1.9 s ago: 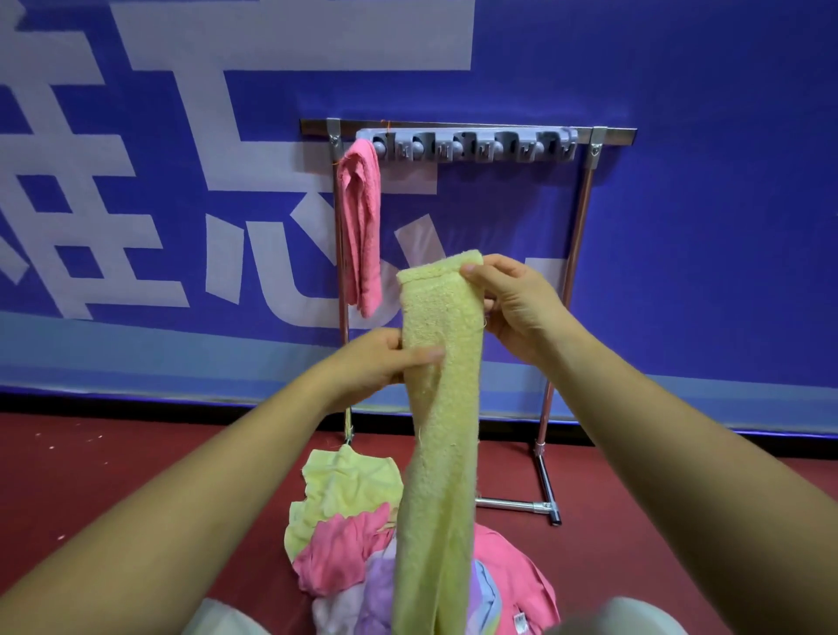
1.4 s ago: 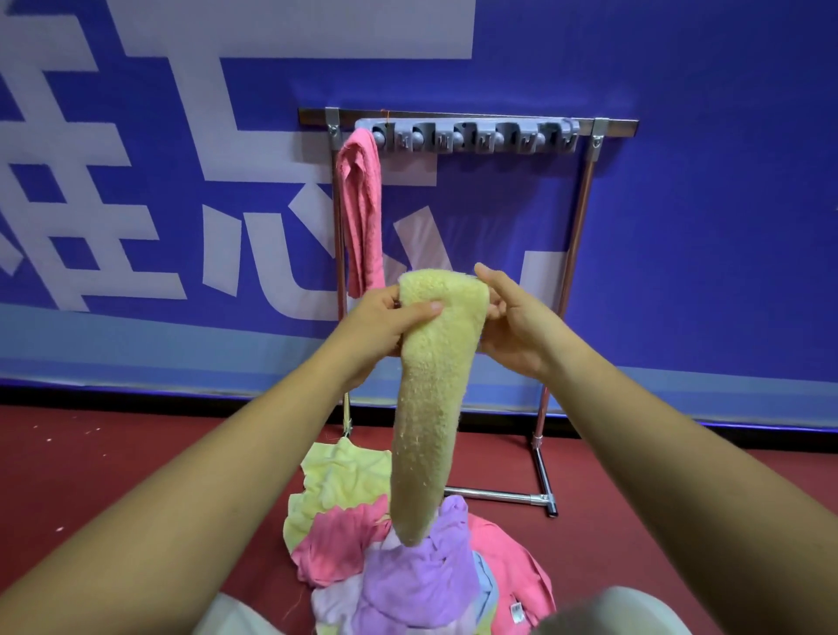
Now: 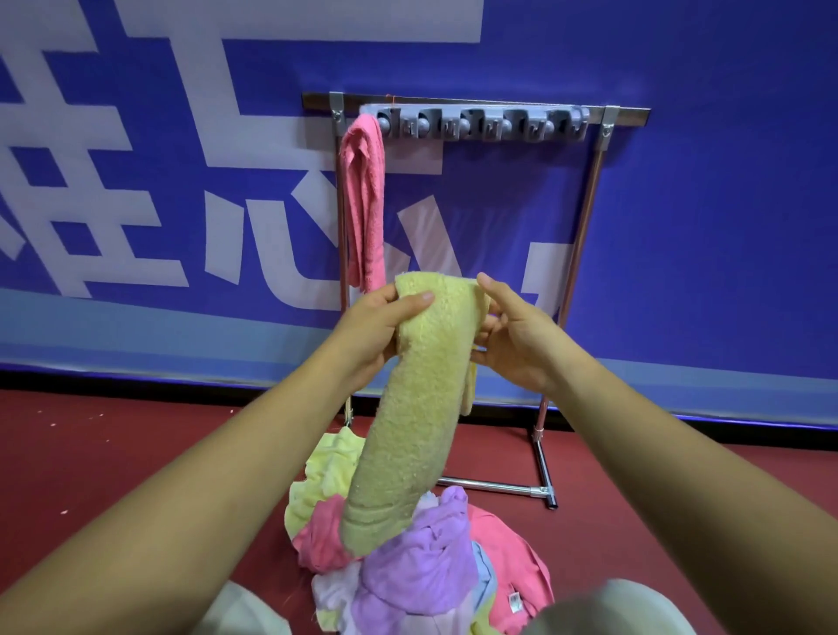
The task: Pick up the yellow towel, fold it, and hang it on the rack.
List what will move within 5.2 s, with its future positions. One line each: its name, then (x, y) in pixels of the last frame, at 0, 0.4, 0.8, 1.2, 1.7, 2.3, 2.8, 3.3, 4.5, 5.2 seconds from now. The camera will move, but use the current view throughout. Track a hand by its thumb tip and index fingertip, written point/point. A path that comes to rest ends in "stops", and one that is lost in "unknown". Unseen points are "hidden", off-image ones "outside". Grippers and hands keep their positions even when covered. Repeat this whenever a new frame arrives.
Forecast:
yellow towel: (422, 367) (437, 361) (437, 382) (437, 364) (435, 238) (404, 168) (388, 178) (392, 194) (404, 201) (397, 244)
left hand: (430, 299)/(437, 291) (419, 306)/(431, 310) (426, 328)/(439, 323) (451, 300)/(460, 301) (429, 218)/(424, 234) (405, 110)/(403, 110) (392, 112)/(389, 109) (391, 129)/(398, 127) (397, 193)/(397, 185) (388, 441)/(389, 442)
right hand: (470, 285)/(446, 309) (453, 318)/(445, 318) (468, 316)/(464, 317) (493, 275)/(489, 294) (445, 218)/(451, 229) (434, 106)/(438, 120) (428, 111)/(423, 112) (430, 125)/(427, 138) (425, 197)/(428, 205) (440, 434)/(450, 432)

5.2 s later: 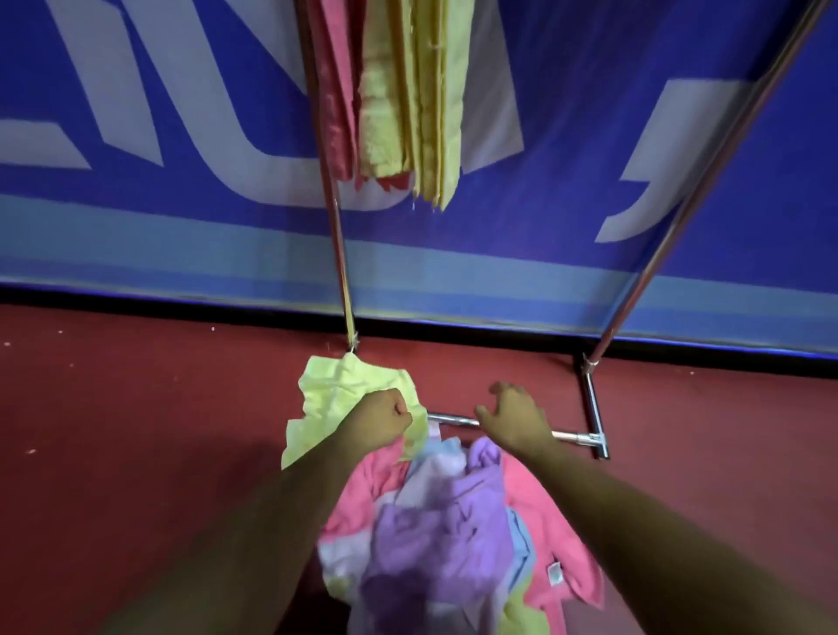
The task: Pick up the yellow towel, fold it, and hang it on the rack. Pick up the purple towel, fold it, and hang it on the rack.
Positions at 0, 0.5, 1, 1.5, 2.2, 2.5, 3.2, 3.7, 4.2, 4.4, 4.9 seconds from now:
purple towel: (443, 537) (439, 544) (456, 466) outside outside outside outside outside outside outside outside
left hand: (402, 418)/(404, 422) (419, 521)/(412, 514) (426, 410)/(421, 419) (482, 456)/(480, 404) (403, 442)/(382, 455) (378, 473)/(361, 472) (384, 458)/(373, 456) (395, 441)/(383, 457) (428, 509)/(391, 503) (365, 525)/(343, 525) (401, 456)/(431, 427)
right hand: (478, 408)/(490, 398) (461, 510)/(460, 504) (485, 423)/(493, 444) (501, 424)/(496, 463) (481, 446)/(508, 470) (503, 456)/(514, 462) (484, 462)/(490, 462) (479, 441)/(498, 461) (492, 402)/(490, 415) (557, 380)/(550, 389) (519, 419)/(496, 429)

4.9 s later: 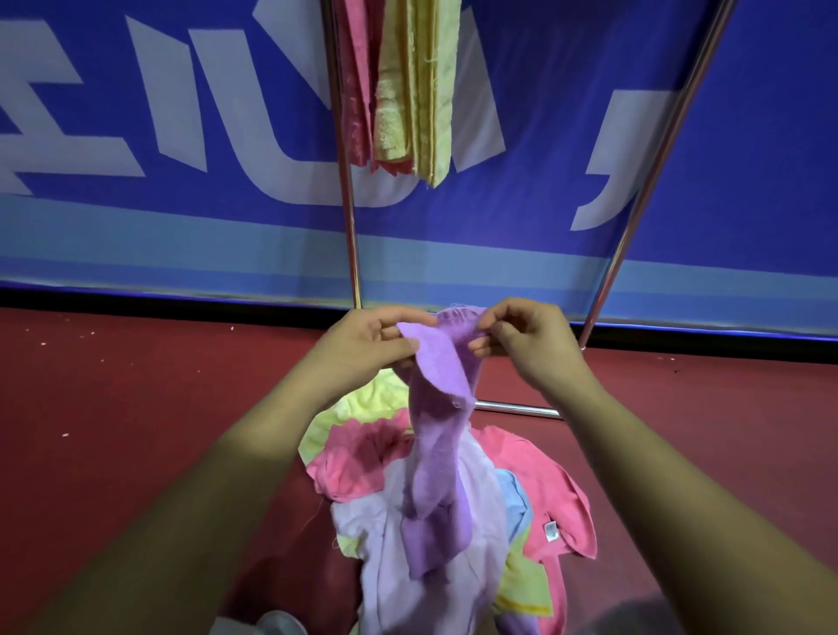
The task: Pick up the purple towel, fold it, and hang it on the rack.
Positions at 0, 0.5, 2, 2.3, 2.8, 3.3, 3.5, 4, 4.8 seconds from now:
purple towel: (437, 439) (423, 455) (445, 361) (413, 377) (428, 382) (440, 405) (442, 408) (425, 418) (427, 418)
left hand: (412, 347)/(435, 321) (417, 346)/(405, 355) (370, 223)/(368, 208) (352, 221)/(357, 210) (374, 238)/(366, 231) (406, 304)/(440, 290) (441, 290)/(450, 293) (457, 274)/(459, 278) (433, 290)/(416, 287)
right hand: (503, 329)/(484, 330) (431, 360)/(430, 366) (541, 204)/(537, 198) (534, 212)/(523, 210) (534, 217)/(538, 200) (519, 243)/(522, 241) (514, 246)/(516, 244) (470, 256)/(473, 258) (466, 262)/(457, 262)

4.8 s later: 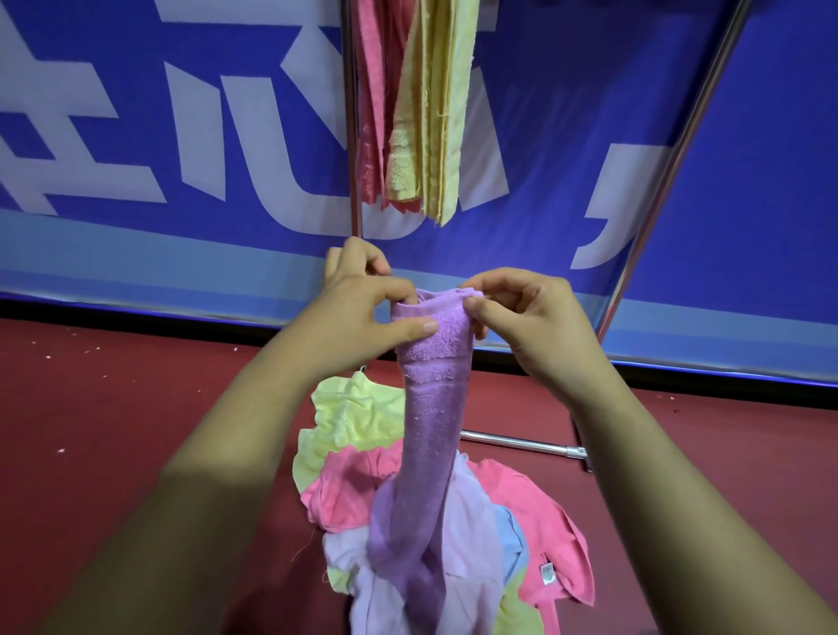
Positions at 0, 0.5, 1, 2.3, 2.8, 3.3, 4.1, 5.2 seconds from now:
purple towel: (427, 452) (435, 403) (442, 425) (434, 407) (424, 368) (426, 360) (455, 397) (444, 372)
left hand: (437, 328)/(421, 325) (447, 273)/(434, 255) (453, 281)/(453, 273) (435, 299)/(447, 285) (407, 274)/(419, 251) (403, 267)/(417, 241) (461, 347)/(464, 342) (424, 290)/(432, 284)
right hand: (469, 303)/(460, 302) (503, 256)/(498, 249) (490, 267)/(479, 251) (481, 288)/(468, 308) (453, 325)/(447, 327) (457, 325)/(450, 329) (491, 287)/(492, 311) (463, 328)/(478, 333)

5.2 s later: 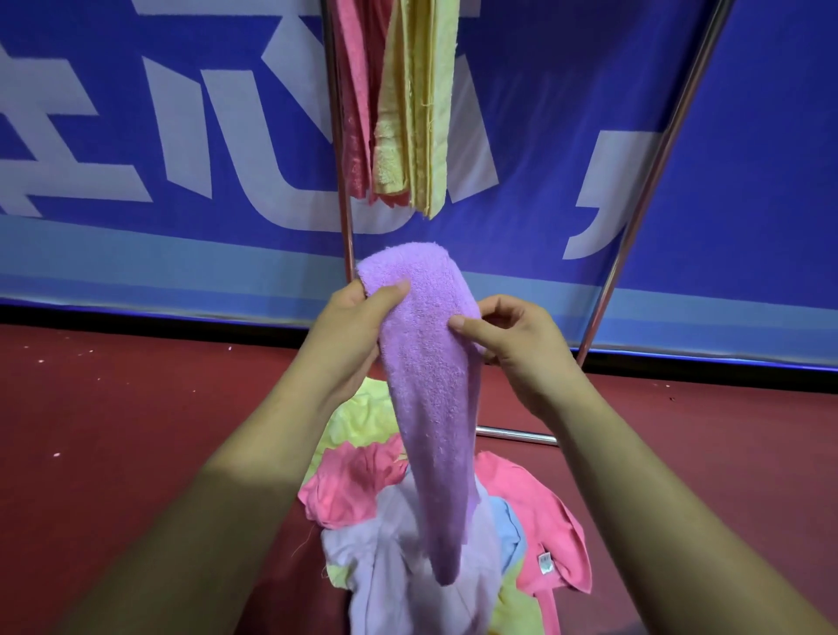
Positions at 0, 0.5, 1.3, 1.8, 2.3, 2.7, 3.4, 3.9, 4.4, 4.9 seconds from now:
purple towel: (431, 367) (430, 339) (451, 388) (441, 399) (461, 378) (450, 370) outside outside outside outside
left hand: (408, 284)/(417, 277) (423, 293)/(433, 280) (458, 334)/(447, 350) (432, 317)/(443, 311) (444, 340)/(446, 330) (460, 307)/(473, 305) (511, 34)/(501, 73) outside outside outside
right hand: (449, 322)/(464, 326) (463, 309)/(466, 308) (473, 299)/(470, 318) (470, 314)/(454, 301) (476, 318)/(478, 312) (498, 284)/(489, 283) outside/(610, 12) outside outside outside

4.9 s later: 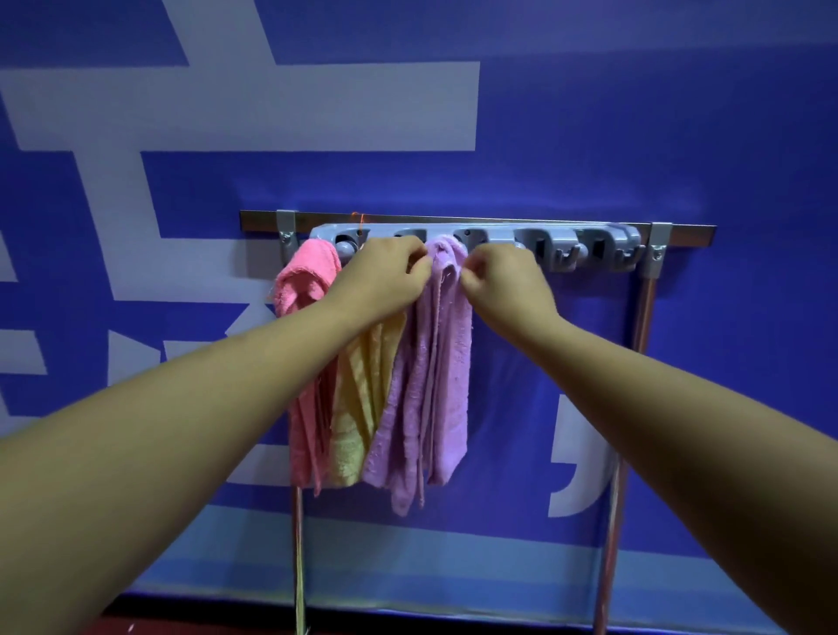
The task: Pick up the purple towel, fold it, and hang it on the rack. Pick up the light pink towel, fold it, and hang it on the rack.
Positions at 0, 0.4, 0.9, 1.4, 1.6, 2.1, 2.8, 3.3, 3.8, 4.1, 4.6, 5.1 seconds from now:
purple towel: (429, 367) (431, 363) (393, 532) stops
left hand: (427, 260)/(420, 268) (424, 274)/(415, 278) (390, 440)/(395, 427) outside outside outside outside outside outside outside outside outside
right hand: (469, 270)/(469, 278) (475, 292)/(475, 305) (475, 423)/(489, 424) outside outside outside outside outside outside outside outside outside

